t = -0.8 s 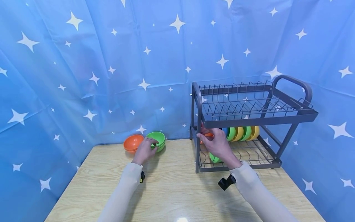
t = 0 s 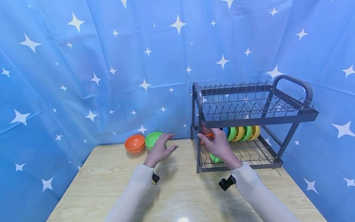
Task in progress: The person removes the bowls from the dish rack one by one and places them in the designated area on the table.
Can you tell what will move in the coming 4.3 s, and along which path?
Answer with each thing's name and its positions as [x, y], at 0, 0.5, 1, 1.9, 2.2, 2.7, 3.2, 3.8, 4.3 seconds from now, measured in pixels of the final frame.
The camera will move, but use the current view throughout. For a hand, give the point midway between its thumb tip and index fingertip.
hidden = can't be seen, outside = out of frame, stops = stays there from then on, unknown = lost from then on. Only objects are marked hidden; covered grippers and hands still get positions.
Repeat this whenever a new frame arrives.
green plastic bowl: [215, 158] [215, 158] [215, 158] [218, 150] [218, 150] [218, 150] [220, 148] [219, 146] [216, 148]
left hand: [181, 141] [194, 136] [203, 129] [205, 127] stops
right hand: [203, 133] [205, 134] [213, 137] [227, 145] [227, 145] [227, 144] [227, 142] [228, 140] [230, 142]

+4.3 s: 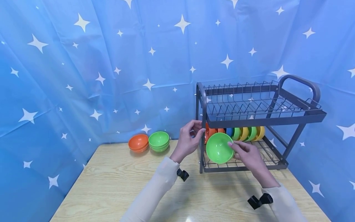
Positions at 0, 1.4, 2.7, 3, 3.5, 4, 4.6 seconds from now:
green plastic bowl: [220, 149] [210, 159] [194, 156] [187, 150] [172, 137] [162, 130] [159, 133]
left hand: [210, 127] [206, 164] [193, 171] [187, 164] [174, 149] [167, 140] [163, 141]
right hand: [234, 142] [223, 152] [214, 150] [214, 143] [210, 136] stops

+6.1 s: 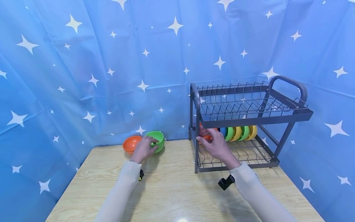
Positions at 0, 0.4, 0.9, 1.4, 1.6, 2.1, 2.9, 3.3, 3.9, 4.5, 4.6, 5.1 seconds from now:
left hand: [163, 145] [169, 144] [180, 140] [194, 137] [199, 134] [204, 128] stops
right hand: [202, 136] [202, 136] [202, 137] [209, 136] [215, 133] [229, 129] [254, 127] [257, 128] stops

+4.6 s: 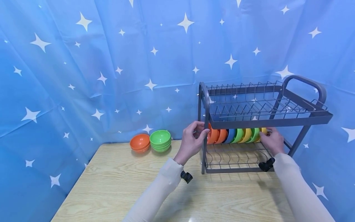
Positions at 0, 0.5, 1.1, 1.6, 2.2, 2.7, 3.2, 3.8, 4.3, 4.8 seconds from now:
yellow plastic bowl: [263, 131] [264, 131] [263, 131] [260, 130] [263, 124] [263, 123] [245, 131] [230, 142] [224, 150] [219, 157]
left hand: [213, 128] [213, 128] [213, 128] [213, 128] [213, 128] [213, 128] [213, 128] [213, 128] [212, 129] [209, 143]
right hand: [270, 130] [269, 130] [267, 130] [262, 126] [266, 125] [266, 126] [261, 130] [250, 140] [244, 146] [238, 151]

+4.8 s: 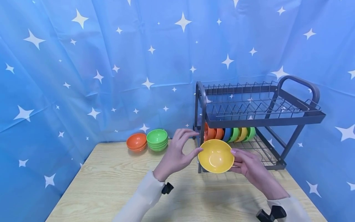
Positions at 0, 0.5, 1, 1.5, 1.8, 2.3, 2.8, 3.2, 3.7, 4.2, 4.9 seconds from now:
yellow plastic bowl: [216, 156] [208, 159] [205, 162] [198, 161] [184, 153] [171, 146] [161, 153] [158, 157] [158, 159] [159, 159] [155, 159]
left hand: [205, 142] [211, 176] [207, 184] [201, 180] [192, 170] [174, 161] [165, 166] [162, 169] [161, 171] [163, 171] [174, 160]
right hand: [234, 150] [223, 156] [221, 157] [218, 156] [216, 150] [213, 139] [208, 134] stops

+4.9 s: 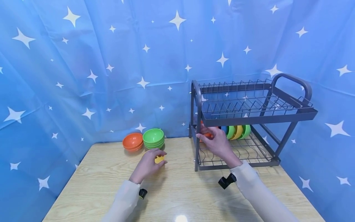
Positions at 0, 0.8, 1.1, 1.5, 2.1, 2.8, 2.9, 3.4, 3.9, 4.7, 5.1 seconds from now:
left hand: [170, 159] [194, 135] [202, 127] [206, 122] stops
right hand: [201, 133] [207, 133] [217, 126] [232, 122] [251, 121] [254, 126] [253, 126] [252, 127] [252, 127] [253, 124] [253, 124]

